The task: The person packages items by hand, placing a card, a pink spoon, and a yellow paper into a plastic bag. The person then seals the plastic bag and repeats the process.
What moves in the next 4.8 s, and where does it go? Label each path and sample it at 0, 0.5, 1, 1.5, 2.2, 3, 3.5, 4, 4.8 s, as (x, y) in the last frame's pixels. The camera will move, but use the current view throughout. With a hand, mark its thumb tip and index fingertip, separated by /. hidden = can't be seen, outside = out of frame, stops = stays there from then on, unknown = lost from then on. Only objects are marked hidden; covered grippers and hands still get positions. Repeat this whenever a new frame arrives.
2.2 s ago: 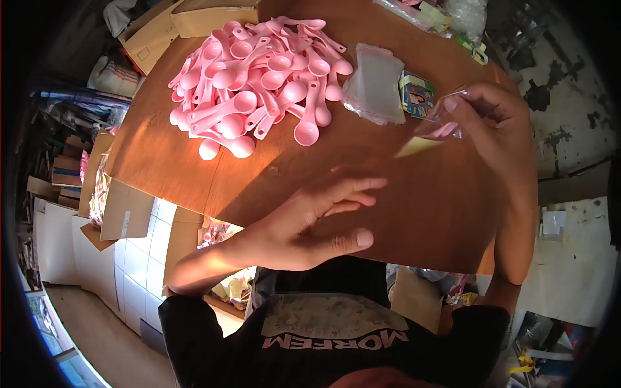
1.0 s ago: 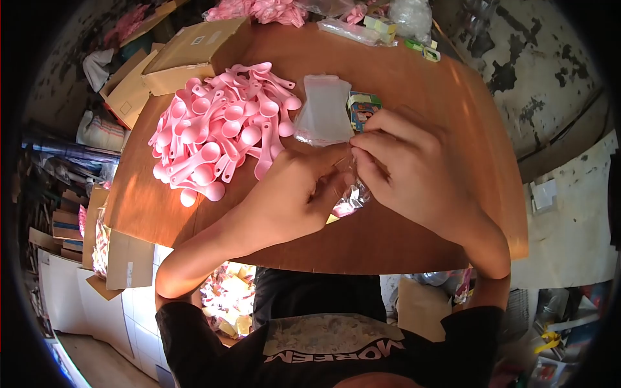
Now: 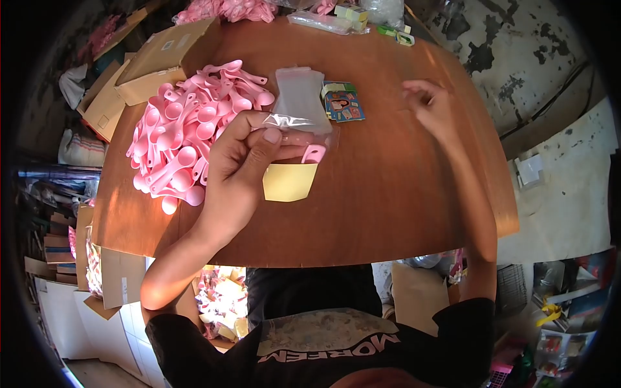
clear packet with yellow card and pink spoon: (294, 165) (323, 135) (298, 182) (303, 177) (307, 174) (305, 191) (301, 193) (297, 195) hidden
left hand: (275, 131)/(288, 127) (274, 122)/(274, 94) (302, 142)/(304, 142) (304, 156)/(304, 157) (306, 139)/(309, 138) (286, 165)/(294, 154) (278, 166)/(288, 163) (294, 200)/(294, 155) (261, 311)/(263, 301)
right hand: (406, 100)/(405, 84) (333, 112)/(333, 109) (315, 122)/(322, 90) (337, 107)/(336, 102) (330, 140)/(322, 138) (330, 158)/(320, 156) (333, 165)/(318, 165) (317, 192)/(317, 171) (310, 122)/(313, 117)

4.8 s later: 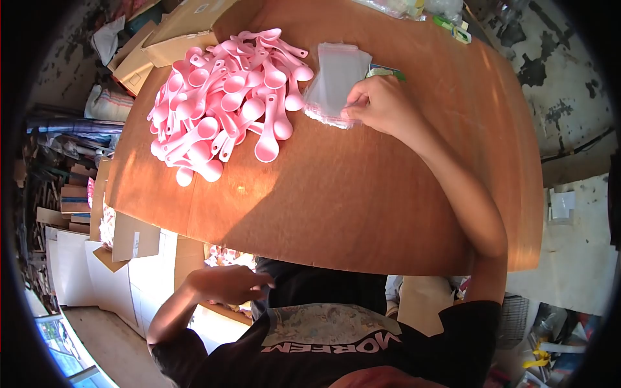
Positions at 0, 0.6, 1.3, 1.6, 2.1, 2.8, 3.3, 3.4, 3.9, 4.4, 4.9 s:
clear plastic bag: (337, 84) (341, 84) (337, 74) (347, 36) (366, 39) (354, 32) (355, 25) (354, 16) (342, 13) (348, 25) (363, 29)
yellow-backed printed card: (387, 75) (387, 75) (388, 89) (401, 79) outside outside outside outside (359, 2) outside (365, 26)
left hand: (264, 301)/(268, 290) (315, 133)/(329, 122) (326, 60)/(335, 51) (341, 27)/(344, 31) (355, 34)/(357, 35) (352, 44)/(352, 43) (350, 35)/(350, 36) (352, 27)/(354, 27) (343, 9)/outside (354, 26)/(360, 6) (366, 36)/(372, 7)
right hand: (351, 107)/(355, 103) (370, 86)/(371, 85) (396, 112)/(392, 92) (418, 88)/(417, 83) outside outside outside outside outside outside (401, 17)/(395, 12)

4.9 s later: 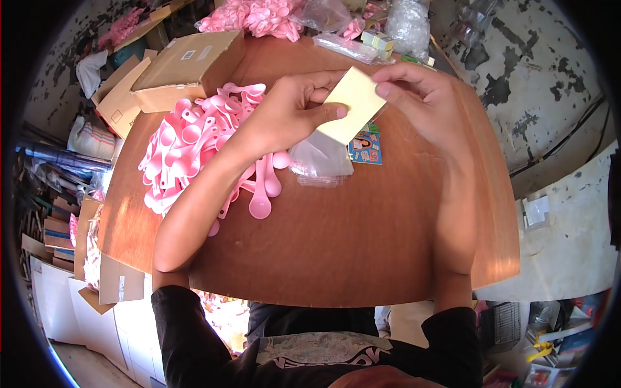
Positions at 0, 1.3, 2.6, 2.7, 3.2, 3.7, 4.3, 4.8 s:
clear plastic bag: (347, 105) (259, 104) (306, 137) (313, 135) (307, 148) (295, 162) (332, 122) (321, 112)
yellow-backed printed card: (350, 105) (254, 120) (296, 147) (306, 148) (296, 163) (273, 173) (323, 143) (305, 134)
pink plastic spoon: (260, 188) (263, 192) (348, 89) (345, 93) (327, 137) (316, 159) (354, 111) (339, 107)
left hand: (349, 109)/(353, 76) (281, 73)/(278, 25) (330, 120)/(343, 80) (336, 123)/(347, 90) (332, 110)/(335, 121) (328, 144)/(316, 143) (333, 73)/(362, 80) (318, 57)/(343, 56)
right hand: (379, 90)/(374, 83) (271, 174)/(260, 178) (381, 64)/(367, 69) (364, 70)/(355, 69) (336, 97)/(339, 87) (345, 120)/(338, 117) (480, 69)/(471, 59) (423, 106)/(423, 99)

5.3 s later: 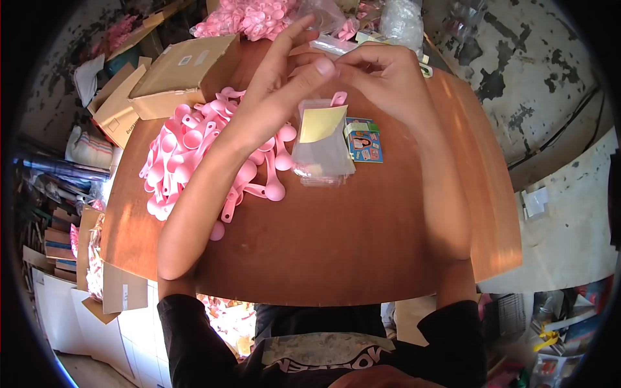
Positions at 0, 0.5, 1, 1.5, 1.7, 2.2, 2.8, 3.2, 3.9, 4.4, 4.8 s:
clear plastic bag: (324, 109) (331, 103) (326, 99) (322, 102) (320, 109) (316, 113) (319, 105) (261, 233) hidden hidden hidden
yellow-backed printed card: (322, 124) (329, 122) (325, 106) (321, 109) (320, 114) (315, 119) (318, 110) (255, 238) hidden hidden hidden
pink plastic spoon: (337, 101) (346, 94) (340, 75) (339, 71) (341, 74) (337, 79) (334, 69) (292, 212) hidden hidden hidden
left hand: (332, 62)/(312, 20) (347, 105)/(335, 63) (316, 66)/(316, 60) (307, 60)/(313, 52) (304, 64)/(312, 52) (281, 72)/(304, 66) (301, 85)/(306, 65) (226, 215)/(256, 198) (287, 315)/(296, 296) (305, 147)/(312, 132) (312, 164)/(311, 140)
right hand: (338, 70)/(337, 65) (369, 51)/(361, 43) (348, 70)/(344, 70) (354, 68)/(348, 62) (357, 73)/(343, 62) (360, 84)/(345, 79) (340, 96)/(338, 72) (368, 85)/(362, 65) (331, 162)/(330, 156) (338, 151)/(337, 152) (335, 139)/(336, 139)

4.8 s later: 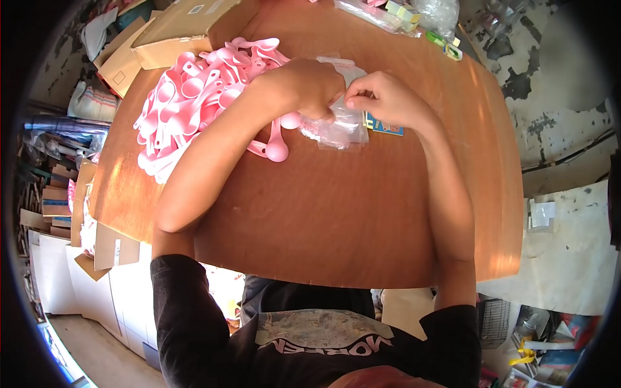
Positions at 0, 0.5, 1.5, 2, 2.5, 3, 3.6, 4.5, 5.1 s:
clear plastic bag: (340, 112) (339, 110) (328, 12) (359, 19) (376, 20) (378, 12) (394, 11) (388, 30) (347, 77)
yellow-backed printed card: (385, 122) (385, 122) (376, 107) outside (414, 6) (398, 44) (403, 20) (385, 34) (331, 91)
left hand: (323, 126)/(325, 99) (320, 117)/(340, 91) (339, 17)/(342, 17) (357, 28)/(355, 31) (363, 31)/(363, 33) (365, 28)/(367, 29) (370, 18)/outside (386, 50)/(396, 31) (395, 47)/(408, 51)
right hand: (353, 101)/(354, 102) (357, 94)/(358, 99) (392, 132)/(390, 117) (463, 9)/(462, 4) (458, 15)/(456, 10) (431, 27)/(411, 24) (429, 15)/(411, 10) (408, 27)/(408, 24) (377, 82)/(365, 73)

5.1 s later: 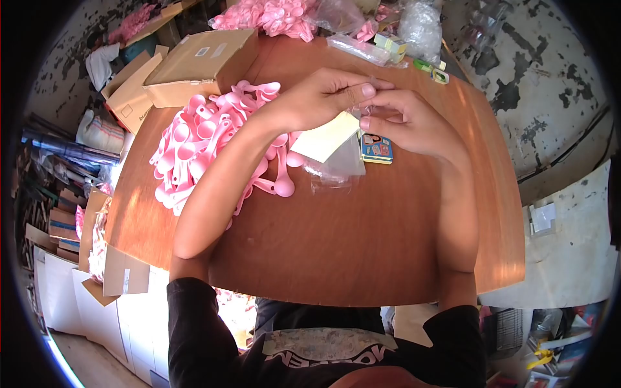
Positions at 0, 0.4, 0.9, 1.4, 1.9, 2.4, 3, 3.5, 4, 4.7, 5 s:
clear plastic bag: (336, 126) (326, 96) (298, 78) (317, 87) (332, 109) (342, 116) (358, 110) (343, 144) (353, 139) (333, 144) (369, 129)
yellow-backed printed card: (325, 137) (314, 112) (291, 97) (306, 110) (314, 127) (331, 132) (354, 122) (329, 156) (340, 156) (312, 154) (349, 147)
pink plastic spoon: hidden hidden hidden (363, 95) (422, 59) (376, 75) (371, 97) (367, 132) (376, 129) (351, 143) (386, 125)
left hand: (375, 91)/(388, 92) (349, 90)/(351, 63) (324, 64)/(329, 50) (338, 87)/(335, 66) (353, 115)/(359, 95) (365, 91)/(368, 92) (367, 74)/(376, 80) (368, 106)/(376, 97) (367, 98)/(380, 92) (347, 117)/(363, 111) (373, 90)/(390, 81)
right hand: (364, 123)/(354, 115) (367, 78)/(363, 71) (265, 117)/(263, 111) (361, 81)/(352, 80) (439, 48)/(436, 35) (382, 64)/(399, 42) (378, 69)/(374, 60) (379, 90)/(379, 82) (399, 76)/(399, 68) (380, 103)/(381, 98) (450, 72)/(441, 66)

